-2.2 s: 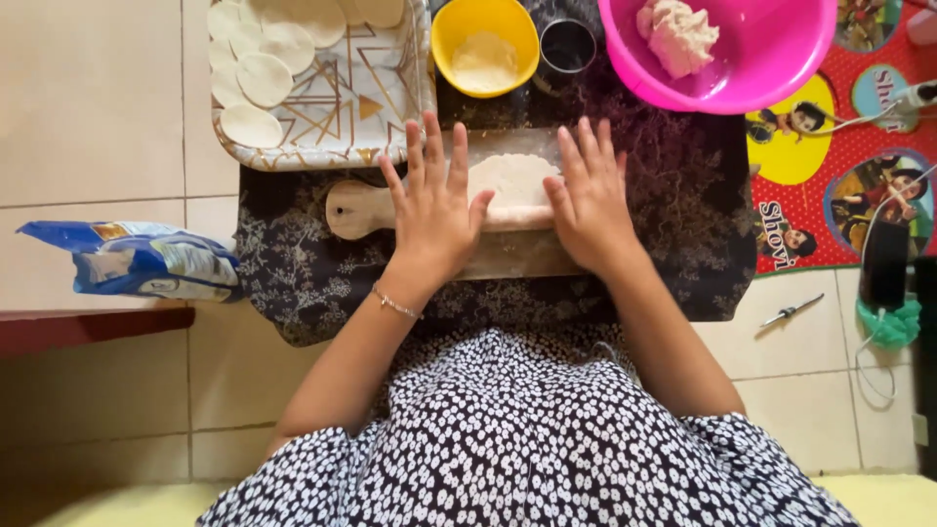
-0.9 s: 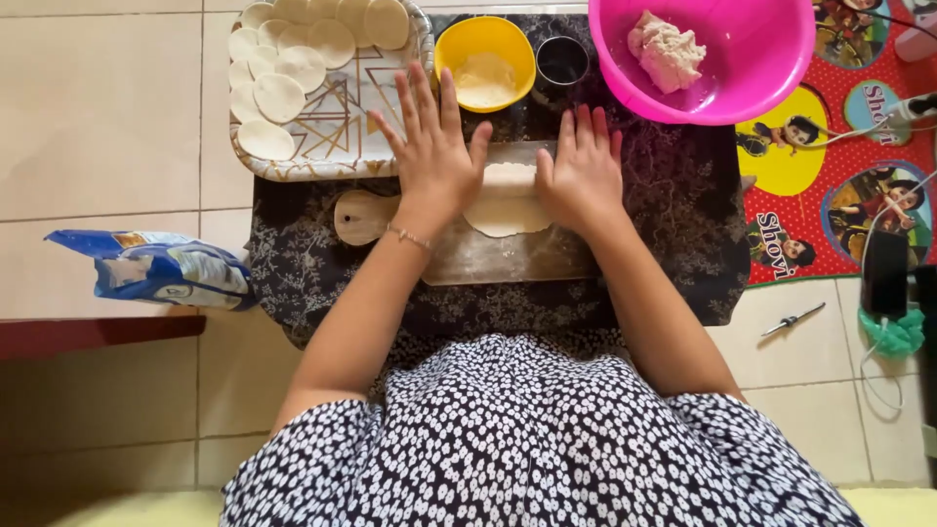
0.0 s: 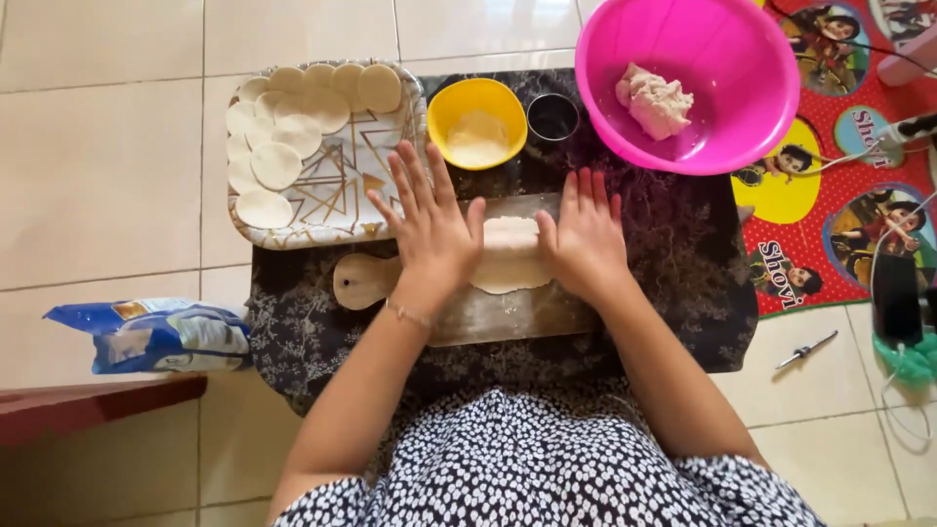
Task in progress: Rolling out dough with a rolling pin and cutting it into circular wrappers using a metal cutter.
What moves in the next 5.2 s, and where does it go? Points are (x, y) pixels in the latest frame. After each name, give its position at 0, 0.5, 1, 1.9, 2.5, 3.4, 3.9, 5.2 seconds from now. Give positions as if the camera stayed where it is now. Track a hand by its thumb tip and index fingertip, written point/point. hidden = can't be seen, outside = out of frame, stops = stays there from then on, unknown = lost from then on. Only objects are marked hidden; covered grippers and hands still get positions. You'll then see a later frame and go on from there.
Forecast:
wooden rolling pin: (511, 244) (510, 220) (514, 233) (518, 267) (626, 215) (638, 223) stops
small piece of dough: (511, 255) (509, 255) (513, 246) (513, 241) (519, 245) (509, 250) (510, 247) (519, 201)
left hand: (486, 201)/(431, 145) (478, 155)/(426, 102) (486, 191)/(437, 139) (496, 271)/(456, 215) (500, 241)/(486, 211) (488, 232)/(478, 228) (475, 250)/(458, 256) (469, 208)/(468, 199)
right hand: (538, 215)/(572, 175) (541, 176)/(584, 147) (552, 197)/(585, 165) (553, 260)/(570, 216) (640, 254)/(667, 250) (517, 218)/(524, 219) (529, 229)/(541, 225) (525, 197)/(543, 190)

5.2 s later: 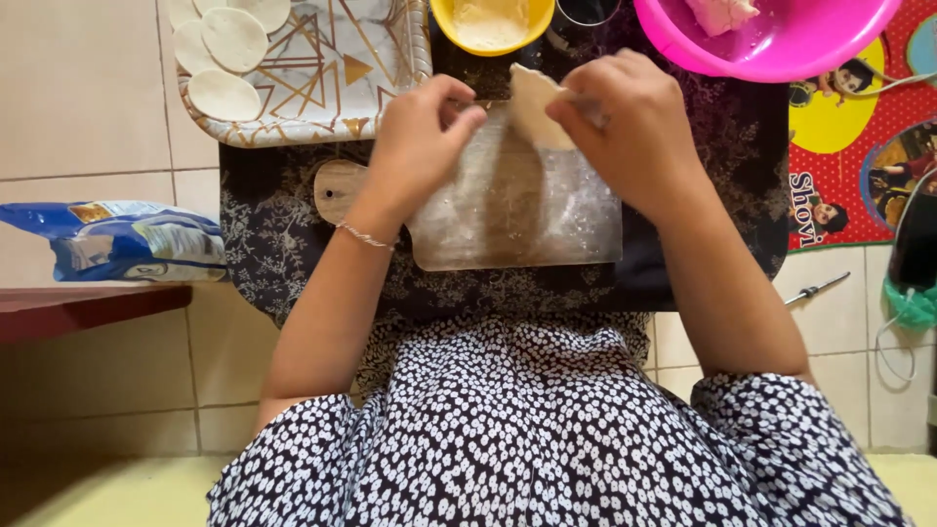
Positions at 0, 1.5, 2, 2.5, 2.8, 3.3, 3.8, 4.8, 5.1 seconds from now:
round metal cutter: (589, 9) (526, 160) (524, 161) (521, 160) (521, 160) (521, 167) (529, 164) (617, 119) (616, 118)
small piece of dough: (542, 110) (511, 172) (511, 172) (511, 172) (511, 172) (511, 172) (511, 172) (522, 183) (522, 184)
left hand: (479, 117)/(478, 105) (462, 172)/(473, 125) (479, 166)/(490, 123) (449, 152)/(461, 125) (455, 147)/(467, 120) (449, 145)/(466, 119) (441, 147)/(453, 122) (519, 118)/(521, 124) (523, 118)/(518, 126)
right hand: (549, 105)/(572, 97) (537, 195)/(548, 183) (527, 200)/(564, 134) (487, 185)/(482, 158) (494, 187)/(485, 166) (485, 181)/(488, 159) (508, 200)/(530, 172) (588, 145)/(610, 118) (588, 144)/(609, 117)

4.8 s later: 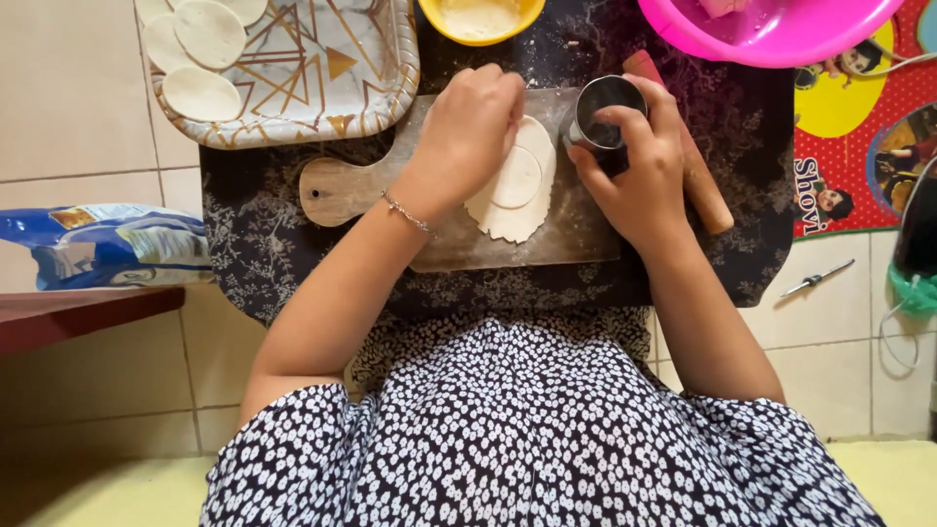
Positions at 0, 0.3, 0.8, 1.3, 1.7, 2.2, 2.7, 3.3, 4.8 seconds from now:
round metal cutter: (606, 116) (605, 114) (604, 114) (604, 114) (603, 110) (603, 110) (587, 117) (587, 117) (595, 110)
small piece of dough: (511, 181) (511, 182) (531, 210) (510, 222) stops
round dough wrapper: (514, 177) (514, 177) (514, 177) (514, 177) (515, 178) (517, 180) (457, 153) (240, 89) hidden
left hand: (505, 115)/(507, 122) (509, 115)/(504, 124) (508, 204)/(498, 221) (507, 259)/(501, 244) (519, 164)/(514, 141) (510, 156)/(510, 160) (452, 141)/(457, 138) (235, 67)/(240, 66) unknown
right hand: (577, 143)/(599, 115) (577, 142)/(598, 113) (577, 142)/(599, 113) (576, 142)/(599, 112) (572, 142)/(620, 87) (579, 136)/(623, 89) (590, 164)/(624, 98) (588, 167)/(621, 116) (589, 139)/(607, 138)

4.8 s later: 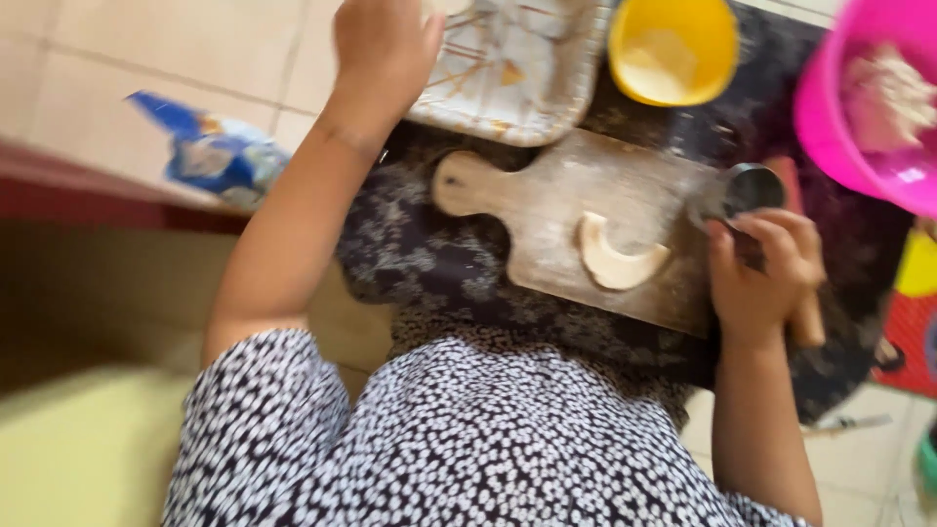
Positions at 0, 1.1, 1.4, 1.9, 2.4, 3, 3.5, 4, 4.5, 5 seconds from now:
round metal cutter: (742, 198) (754, 118) stops
small piece of dough: (615, 266) (630, 248) (656, 209) (652, 191) (655, 194) (679, 195) (677, 181) (730, 210) (770, 203) (758, 208)
right hand: (720, 220)/(739, 225) (667, 243)/(680, 241) (683, 209)/(698, 208) (695, 176)/(680, 177) (657, 211)/(671, 182) (712, 194)/(704, 181) (743, 193)/(742, 177) (771, 190)/(735, 185) (842, 179)/(760, 212) (802, 174)/(743, 200)

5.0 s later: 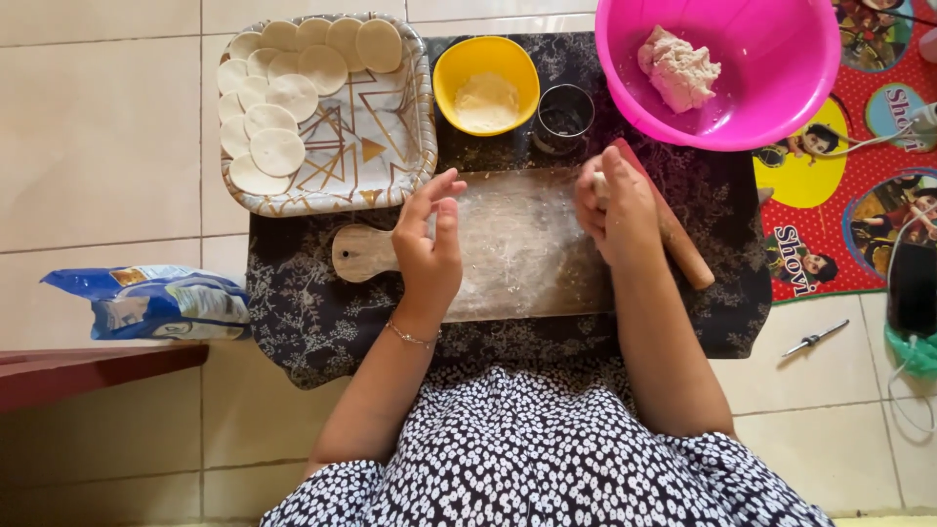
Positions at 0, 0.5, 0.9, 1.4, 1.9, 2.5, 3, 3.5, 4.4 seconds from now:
small piece of dough: (600, 186) (591, 214) (609, 217) hidden hidden (592, 216) (589, 222) (586, 227) (547, 213)
left hand: (449, 202)/(457, 173) (430, 210)/(448, 190) (429, 211)/(439, 190) (430, 214)/(435, 189) (429, 219)/(428, 188) (437, 221)/(439, 194) (442, 221)/(443, 194) (448, 239)/(446, 195) (450, 237)/(449, 192)
right hand: (613, 149)/(583, 184) (607, 181)/(579, 185) (633, 182)/(595, 215) (573, 207)/(567, 200) (637, 194)/(605, 250) (606, 193)/(583, 196) (622, 186)/(598, 225) (594, 204)/(574, 217) (541, 221)/(541, 200)

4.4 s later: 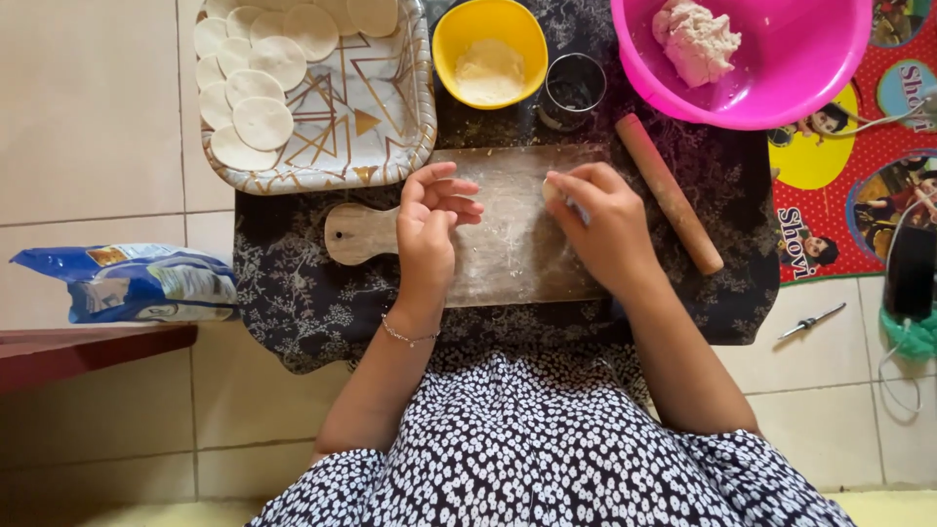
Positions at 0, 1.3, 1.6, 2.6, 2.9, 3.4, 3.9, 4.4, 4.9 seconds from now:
small piece of dough: (553, 192) (560, 188) (529, 179) (528, 169) (528, 167) (541, 156) (549, 154) hidden hidden
left hand: (450, 216)/(449, 168) (452, 212)/(456, 172) (532, 183)/(536, 167) (494, 143)/(527, 167) (502, 151)/(524, 153) (484, 143)/(504, 139) (478, 142)/(499, 142) stops
right hand: (547, 200)/(547, 178) (569, 187)/(562, 181) (539, 176)/(542, 144) (515, 177)/(523, 136) (517, 173)/(525, 146) (543, 143)/(534, 149) (561, 135)/(544, 131) (579, 116)/(579, 181) (546, 150)/(538, 135)

